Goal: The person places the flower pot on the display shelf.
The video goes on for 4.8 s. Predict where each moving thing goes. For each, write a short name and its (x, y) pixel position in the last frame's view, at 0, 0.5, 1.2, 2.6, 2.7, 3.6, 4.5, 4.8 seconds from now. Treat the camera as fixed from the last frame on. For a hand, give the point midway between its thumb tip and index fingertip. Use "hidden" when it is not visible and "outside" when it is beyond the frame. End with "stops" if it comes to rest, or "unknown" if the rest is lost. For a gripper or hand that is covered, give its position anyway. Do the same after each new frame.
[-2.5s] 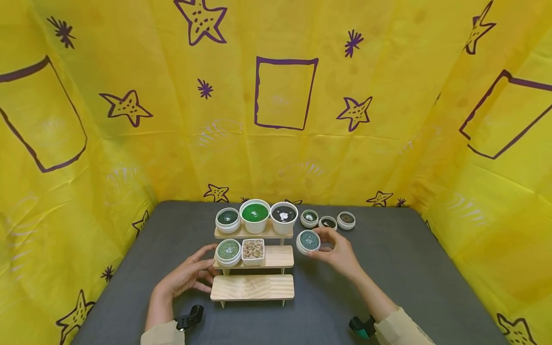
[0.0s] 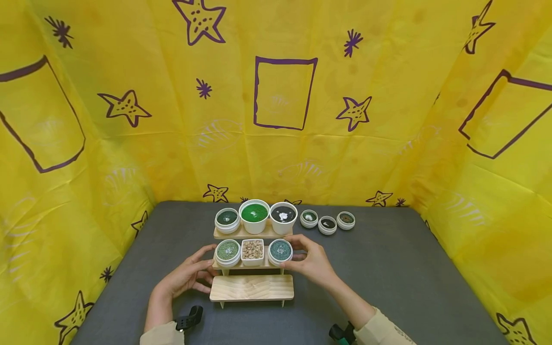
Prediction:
right hand: (278, 255) (278, 254) (278, 254) (300, 255) (305, 253) (343, 233) (350, 219) (350, 221)

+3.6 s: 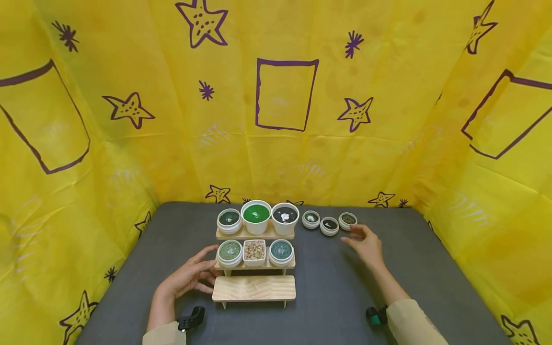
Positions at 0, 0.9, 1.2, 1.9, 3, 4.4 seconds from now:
right hand: (345, 234) (352, 220) (352, 221) (350, 221) (350, 223) (350, 217)

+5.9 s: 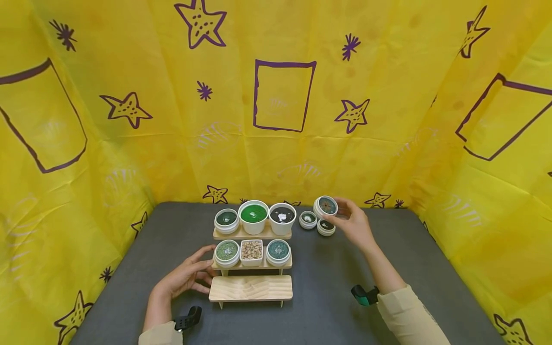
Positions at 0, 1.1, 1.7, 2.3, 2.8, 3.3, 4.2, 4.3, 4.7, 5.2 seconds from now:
small white pot with blue and brown filling: (326, 207) (294, 211) (256, 243) (235, 274) (230, 290) (226, 290) (225, 285) stops
right hand: (326, 209) (294, 214) (255, 245) (232, 278) (226, 294) (223, 295) (220, 289) (220, 288) (222, 288) (230, 292)

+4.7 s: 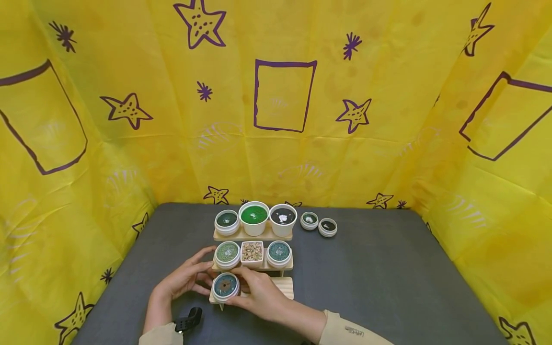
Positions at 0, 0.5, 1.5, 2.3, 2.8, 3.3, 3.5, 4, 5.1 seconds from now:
right hand: (222, 290) (230, 294) (272, 292) (305, 265) (322, 244) (331, 233) (332, 231) (331, 227) (328, 228)

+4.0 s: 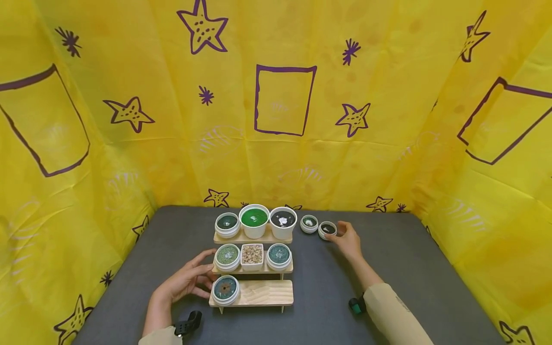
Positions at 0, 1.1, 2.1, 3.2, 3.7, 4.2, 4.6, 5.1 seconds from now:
small white pot with dark navy filling: (327, 230) (328, 230) (326, 232) (324, 219) (320, 216) (312, 219) (306, 225) (286, 246)
right hand: (331, 230) (328, 231) (326, 233) (323, 221) (320, 218) (312, 221) (306, 227) (286, 248)

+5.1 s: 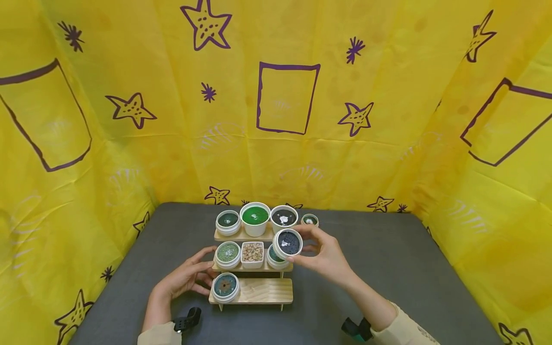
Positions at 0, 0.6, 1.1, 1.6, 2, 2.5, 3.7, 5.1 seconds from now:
small white pot with dark navy filling: (287, 244) (268, 269) (261, 284) (257, 292) (255, 290) stops
right hand: (287, 246) (266, 272) (259, 288) (253, 296) (251, 295) (249, 291) (271, 290) (305, 256)

